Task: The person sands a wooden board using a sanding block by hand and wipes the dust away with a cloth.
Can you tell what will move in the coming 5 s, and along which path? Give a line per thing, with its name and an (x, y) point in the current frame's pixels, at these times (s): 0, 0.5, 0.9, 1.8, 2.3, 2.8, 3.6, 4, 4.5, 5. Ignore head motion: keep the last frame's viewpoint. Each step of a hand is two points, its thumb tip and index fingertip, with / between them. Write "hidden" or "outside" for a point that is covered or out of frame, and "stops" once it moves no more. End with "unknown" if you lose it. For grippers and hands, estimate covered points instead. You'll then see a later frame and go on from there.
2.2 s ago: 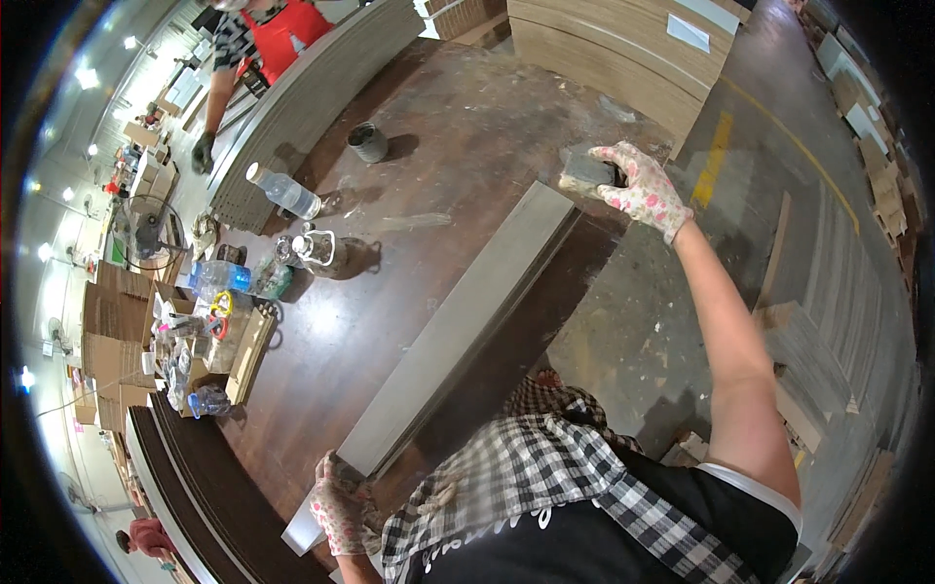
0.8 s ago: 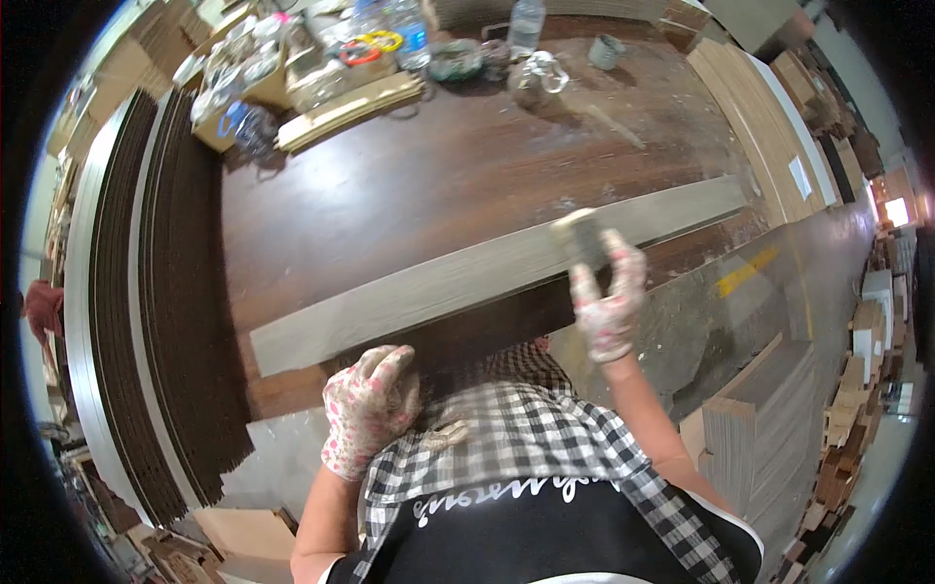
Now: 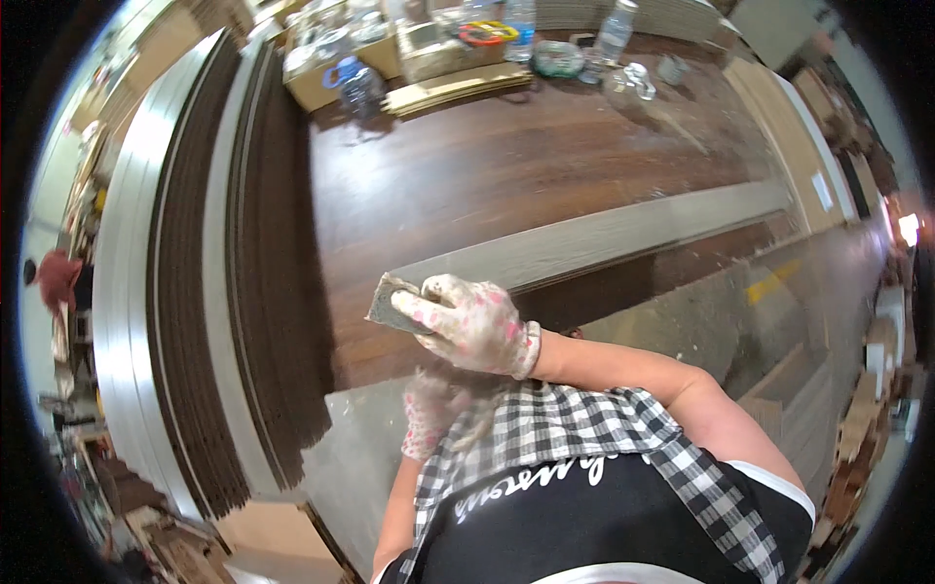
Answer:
dark gray sanding block: (396, 302) (657, 220) (753, 203) (742, 143) (673, 126) (692, 150) (572, 225) (366, 259) (370, 253) (487, 239)
stained beige cloth: hidden hidden hidden (518, 327) (237, 347) (237, 272) (559, 310) (500, 361) (507, 337) (506, 336)
long gray wooden board: (592, 242) (592, 242) (592, 242) (542, 230) (196, 213) (210, 163) (201, 314) stops
left hand: (465, 386)/(457, 377) (520, 346)/(529, 324) (617, 291)/(631, 269) (580, 271)/(545, 226) (225, 273)/(192, 299) (218, 211)/(199, 223) (559, 293)/(542, 272) (547, 303)/(534, 271) (570, 300)/(559, 269) (570, 306)/(565, 277)
right hand: (423, 337)/(399, 308) (658, 243)/(673, 217) (753, 214)/(764, 199) (746, 158)/(751, 142) (686, 150)/(691, 122) (698, 169)/(703, 143) (589, 237)/(572, 206) (387, 265)/(368, 238) (389, 259)/(373, 234) (507, 250)/(482, 221)

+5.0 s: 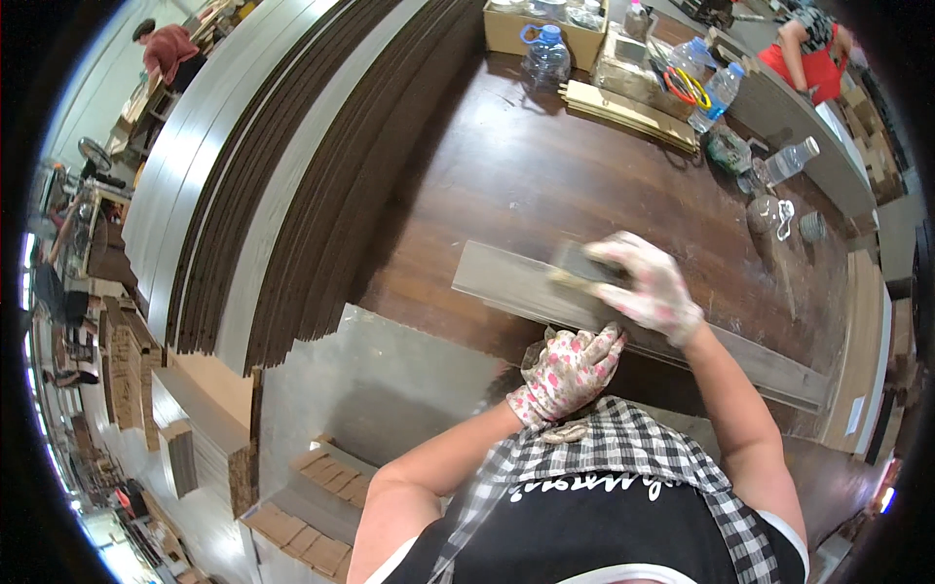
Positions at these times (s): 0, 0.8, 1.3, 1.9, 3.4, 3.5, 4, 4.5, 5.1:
dark gray sanding block: (581, 267) (651, 294) (716, 319) (759, 335) (809, 373) (818, 373) (813, 422) (813, 404) (814, 406)
stained beige cloth: (538, 355) (550, 359) (599, 393) (584, 348) (656, 360) (653, 356) (648, 355) (659, 358) (659, 374)
left hand: (605, 368)/(619, 342) (608, 373)/(630, 349) (609, 371)/(624, 350) (590, 346)/(610, 276) (658, 361)/(688, 309) (656, 360)/(684, 307) (653, 356)/(679, 302) (665, 358)/(689, 309) (666, 354)/(697, 315)
right hand: (591, 288)/(589, 250) (655, 316)/(660, 283) (718, 338)/(722, 305) (750, 353)/(761, 329) (813, 381)/(818, 364) (818, 385)/(824, 370) (809, 429)/(822, 418) (803, 409)/(818, 407) (801, 408)/(818, 409)

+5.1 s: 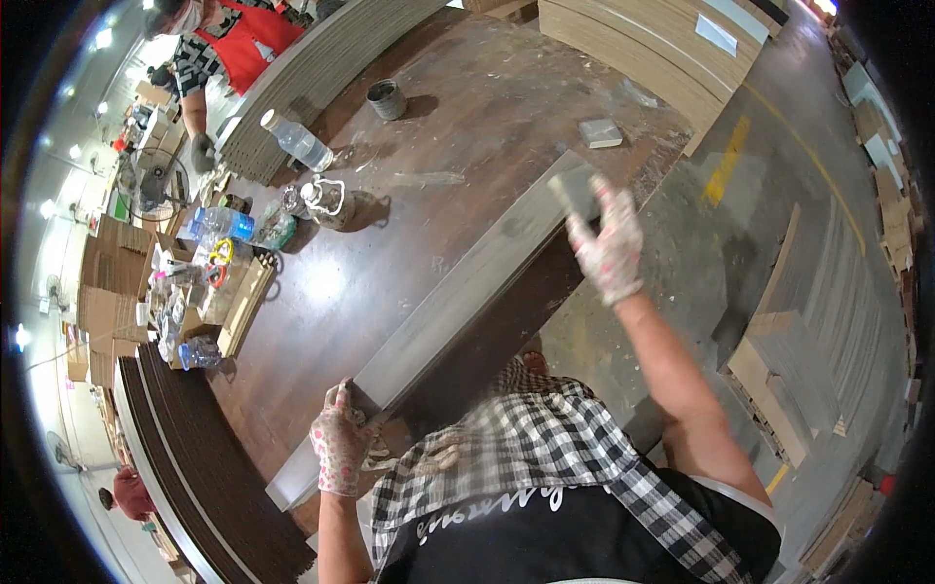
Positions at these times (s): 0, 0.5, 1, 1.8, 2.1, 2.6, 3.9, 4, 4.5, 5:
dark gray sanding block: (576, 194) (467, 302) (376, 408) (294, 496) (283, 513) (301, 506) (315, 449) (334, 430) (625, 137) (382, 299)
stained beige cloth: (374, 445) (382, 442) (306, 528) (317, 499) (320, 493) (313, 482) (352, 476) (359, 469) (341, 490) (393, 408)
left hand: (371, 424)/(347, 383) (385, 419)/(349, 379) (277, 494)/(266, 481) (282, 479)/(284, 468) (284, 472)/(285, 461) (283, 468)/(282, 461) (332, 464)/(298, 437) (343, 453)/(308, 425) (327, 464)/(301, 438) (355, 424)/(334, 402)
right hand: (566, 222)/(586, 185) (486, 322)/(487, 279) (417, 403)/(409, 370) (334, 485)/(304, 469) (318, 501)/(290, 493) (343, 488)/(310, 477) (352, 434)/(351, 418) (370, 418)/(369, 402) (622, 144)/(640, 130) (419, 287)/(417, 245)

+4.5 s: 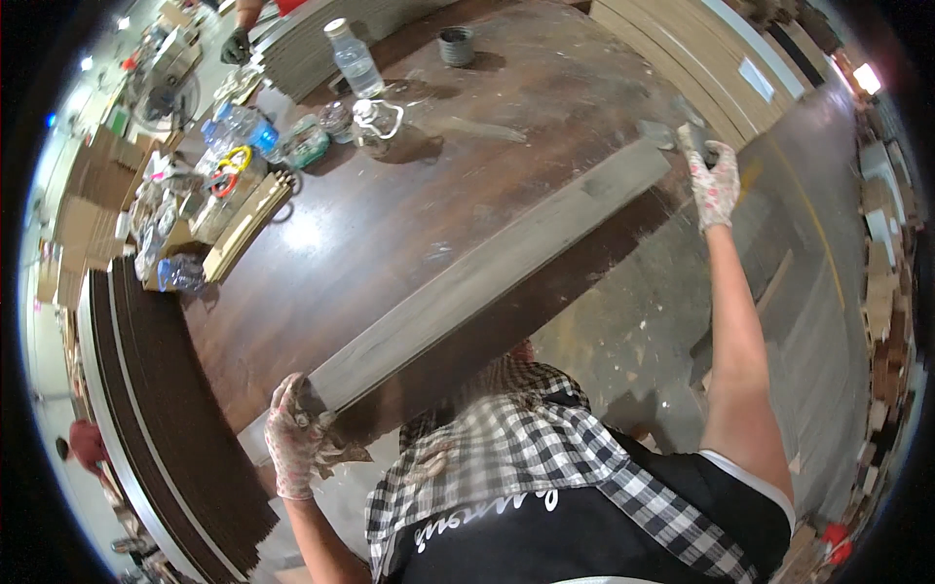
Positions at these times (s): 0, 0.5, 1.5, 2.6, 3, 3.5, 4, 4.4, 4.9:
dark gray sanding block: (700, 145) (458, 220) (370, 275) (674, 130) (517, 89) (474, 131) (523, 143) stops
thin light gray sanding pad: (656, 133) (656, 133) (656, 133) (656, 133) (656, 133) (656, 133) (656, 133) (673, 126) (672, 176)
stained beige cloth: (335, 442) (393, 366) (383, 319) (640, 133) (569, 145) stops
long gray wooden board: (467, 285) (467, 285) (467, 285) (467, 285) (467, 285) (467, 285) (467, 285) (467, 285) (496, 280)
left hand: (322, 410)/(297, 376) (366, 367)/(349, 336) (359, 351)/(312, 320) (384, 376)/(354, 331) (435, 345)/(408, 290) (489, 312)/(489, 244) (482, 318)/(479, 247) (489, 317)/(475, 241) (496, 309)/(493, 233)
right hand: (689, 150)/(705, 144) (483, 225)/(494, 182) (407, 285)/(406, 238) (662, 146)/(686, 117) (524, 111)/(525, 78) (499, 138)/(480, 118) (667, 145)/(656, 113) (662, 143)/(675, 128) (627, 205)/(648, 167)

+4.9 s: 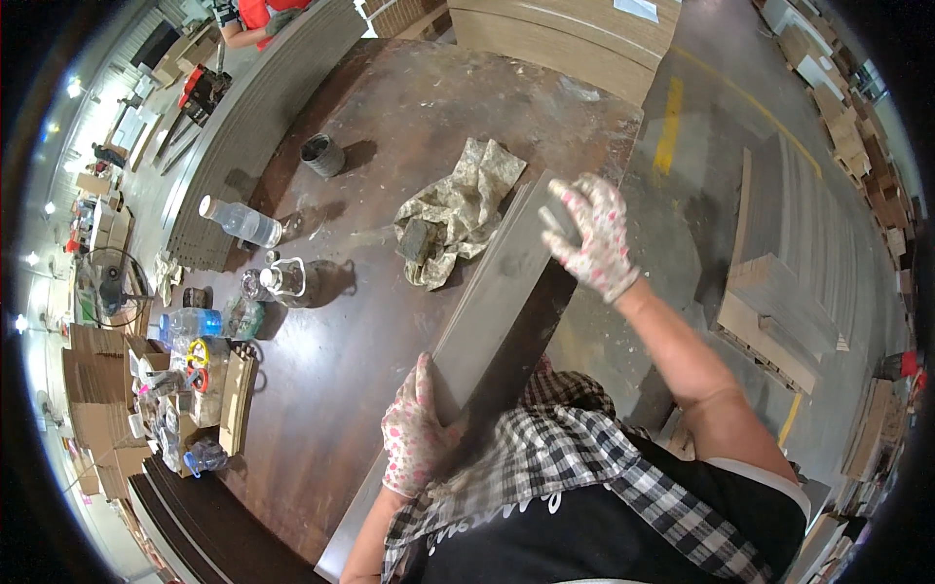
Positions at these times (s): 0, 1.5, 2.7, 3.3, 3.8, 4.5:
thin light gray sanding pad: (560, 220) (444, 399) hidden hidden outside hidden
long gray wooden board: (467, 350) (446, 345) (449, 365) (438, 394) (444, 392) (445, 389)
left hand: (461, 413)/(422, 355) (457, 415)/(414, 361) (355, 508)/(341, 489) (343, 541)/(343, 524) (352, 538)/(356, 513) (352, 535)/(353, 503)
right hand: (537, 255)/(539, 204) (470, 381)/(448, 351) (403, 508)/(373, 501) (375, 565)/(350, 566) (371, 579)/(344, 580) (377, 583)/(350, 582)

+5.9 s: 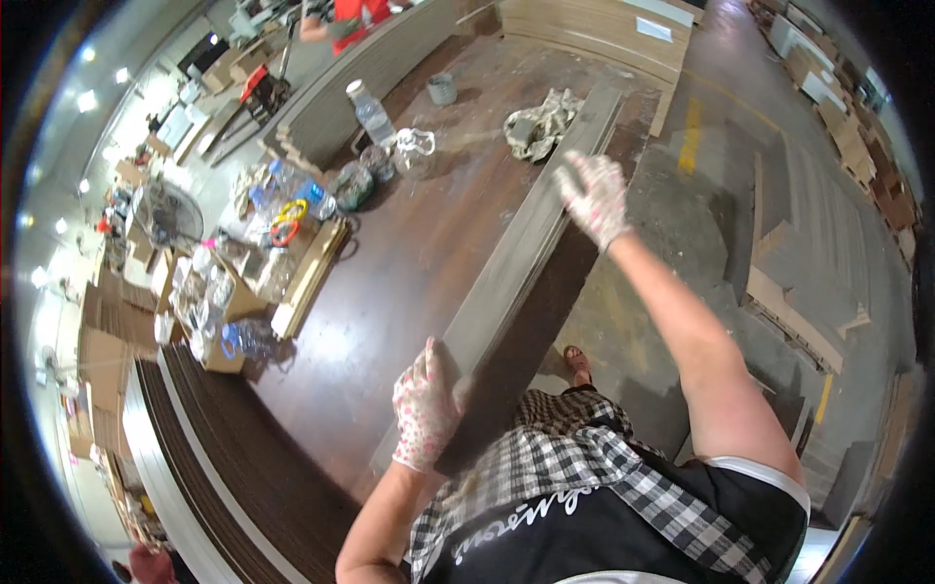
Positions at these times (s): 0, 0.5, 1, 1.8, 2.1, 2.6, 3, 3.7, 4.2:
dark gray sanding block: (523, 130) (523, 130) (523, 130) (516, 134) (539, 121) (611, 96) (634, 76) (624, 94) (619, 92)
thin light gray sanding pad: (570, 178) (605, 117) (611, 104) (631, 113) (631, 113) (631, 113) (631, 113) hidden hidden
long gray wooden board: (497, 292) (545, 217) stops
left hand: (466, 381)/(429, 340) (482, 375)/(440, 331) (510, 324)/(472, 287) (541, 315)/(501, 255) (540, 290)/(499, 253) (509, 285)/(489, 247) (498, 287)/(481, 257) (492, 290)/(477, 264) (492, 291)/(479, 260)
right hand: (551, 187)/(556, 165) (588, 136)/(590, 114) (608, 119)/(611, 103) (527, 141)/(506, 140) (556, 146)/(519, 121) (607, 121)/(605, 97) (622, 82)/(632, 72) (616, 98)/(615, 86) (608, 109)/(611, 91)

